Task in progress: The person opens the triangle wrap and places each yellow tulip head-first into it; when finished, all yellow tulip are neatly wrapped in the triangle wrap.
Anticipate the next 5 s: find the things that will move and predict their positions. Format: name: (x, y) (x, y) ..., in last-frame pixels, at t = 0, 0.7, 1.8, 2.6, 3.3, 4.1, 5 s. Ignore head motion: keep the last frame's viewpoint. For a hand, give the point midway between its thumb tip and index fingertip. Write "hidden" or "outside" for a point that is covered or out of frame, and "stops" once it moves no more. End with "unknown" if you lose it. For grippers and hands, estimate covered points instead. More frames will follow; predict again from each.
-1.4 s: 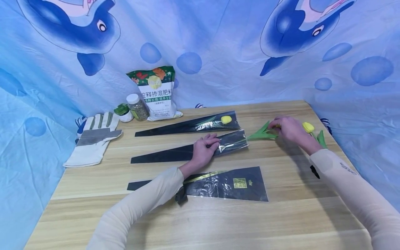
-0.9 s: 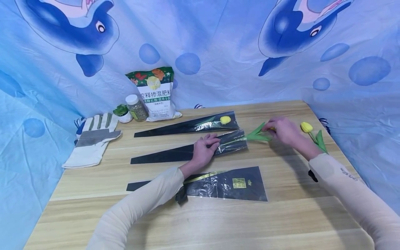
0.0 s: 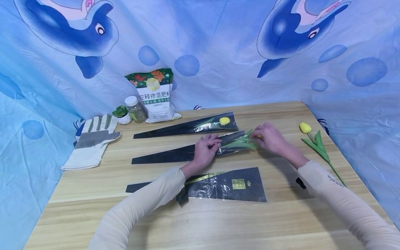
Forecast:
yellow tulip with green stem: (235, 144) (229, 146) (228, 146) (222, 145) (221, 147) (220, 145) (209, 144)
black and clear triangle wrap: (189, 153) (190, 152) (190, 152) (191, 151) (193, 150) (193, 148) (194, 146)
left hand: (217, 143) (218, 143) (218, 143) (220, 142) (221, 142) (221, 140) (222, 158)
right hand: (250, 139) (244, 143) (257, 141) (247, 141) (244, 141) (245, 141) (262, 147)

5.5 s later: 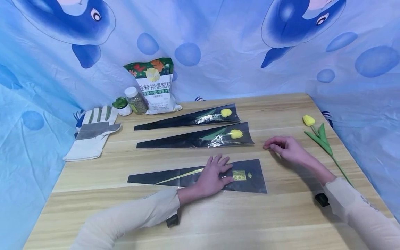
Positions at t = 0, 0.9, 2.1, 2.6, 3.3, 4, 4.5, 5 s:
yellow tulip with green stem: (331, 154) (331, 154) (331, 154) (331, 154) (333, 157) (331, 158) (323, 149) (316, 136)
left hand: (231, 173) (231, 167) (227, 164) stops
right hand: (266, 147) (268, 150) (290, 151) (333, 156) (337, 161) (333, 159) (323, 152) (316, 143)

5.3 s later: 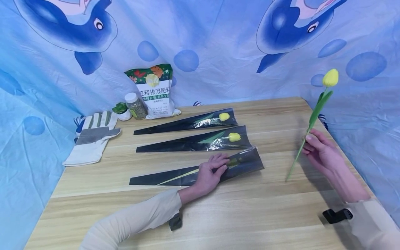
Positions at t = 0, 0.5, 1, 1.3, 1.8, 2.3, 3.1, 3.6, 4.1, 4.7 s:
yellow tulip with green stem: (309, 131) (310, 123) (309, 118) (306, 118) (299, 120) (286, 129) (274, 140) (272, 146) (271, 150) (265, 153)
right hand: (308, 137) (307, 130) (303, 125) (300, 124) (293, 127) (280, 135) (271, 145) (267, 151) (264, 154) (263, 158)

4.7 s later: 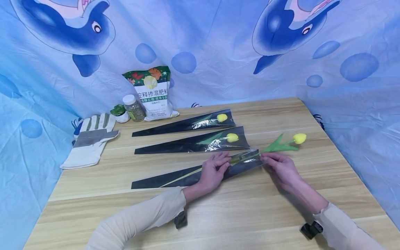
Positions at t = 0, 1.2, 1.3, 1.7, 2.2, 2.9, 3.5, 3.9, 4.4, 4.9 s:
yellow tulip with green stem: (262, 153) (263, 163) (263, 163) (263, 162) (263, 162) (258, 160) (250, 161) (243, 163) (238, 165) (236, 165)
right hand: (260, 158) (286, 153) (286, 153) (286, 154) (288, 154) (283, 155) (274, 157) (268, 160) (263, 162) (260, 164)

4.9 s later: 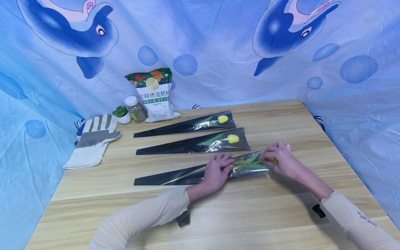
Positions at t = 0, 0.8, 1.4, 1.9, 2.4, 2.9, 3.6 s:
yellow tulip with green stem: (236, 166) (236, 167) (234, 166) (234, 166) (236, 165) (233, 166) (228, 167)
right hand: (260, 164) (275, 161) (272, 160) (273, 160) (277, 159) (272, 160) (260, 161)

